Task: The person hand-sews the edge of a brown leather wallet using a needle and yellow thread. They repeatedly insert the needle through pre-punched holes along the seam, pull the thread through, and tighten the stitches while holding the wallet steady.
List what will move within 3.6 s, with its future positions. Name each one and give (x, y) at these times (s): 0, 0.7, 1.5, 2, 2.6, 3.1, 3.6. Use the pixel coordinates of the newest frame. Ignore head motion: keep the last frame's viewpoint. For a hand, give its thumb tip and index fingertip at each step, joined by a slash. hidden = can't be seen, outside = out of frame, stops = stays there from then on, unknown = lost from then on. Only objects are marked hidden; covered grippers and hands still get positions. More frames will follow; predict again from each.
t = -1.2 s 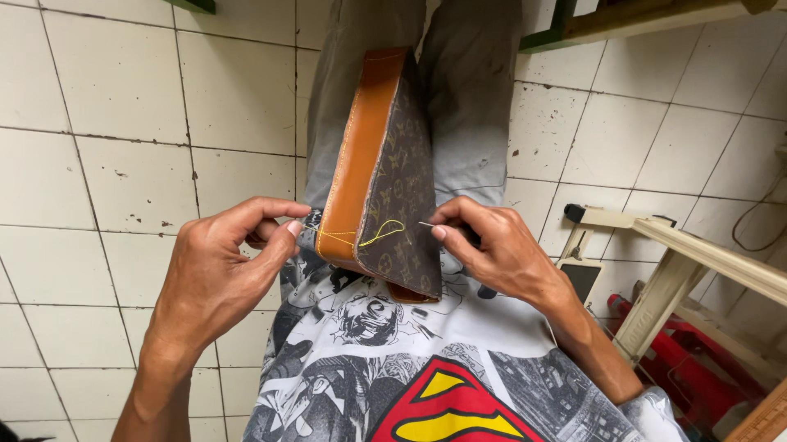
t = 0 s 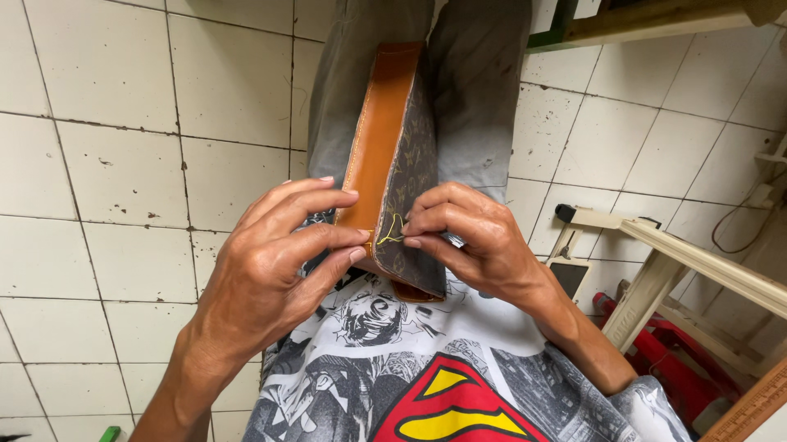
brown leather monogram wallet: (393, 172) (396, 174) (390, 170) (388, 171) (378, 176) (365, 172) (364, 169)
yellow thread: (389, 233) (388, 235) (355, 231) (361, 237) (359, 240) (326, 226) (316, 227)
sewing needle: (402, 235) (403, 236) hidden hidden (389, 247) (393, 240) (377, 247)
awl with dark wooden handle: (451, 238) (446, 240) (697, 169) (435, 239) (449, 241) hidden hidden
left hand: (364, 251)/(359, 236) (354, 238)/(350, 238) (269, 234)/(273, 267) (305, 199)/(317, 231) (344, 244)/(344, 225) (322, 225)/(308, 237) (307, 228)/(300, 245)
right hand: (408, 238)/(407, 232) (408, 241)/(410, 236) (751, 140)/(736, 151) (392, 248)/(400, 231) (409, 261)/(399, 243) (391, 218)/(348, 209) (378, 223)/(341, 209)

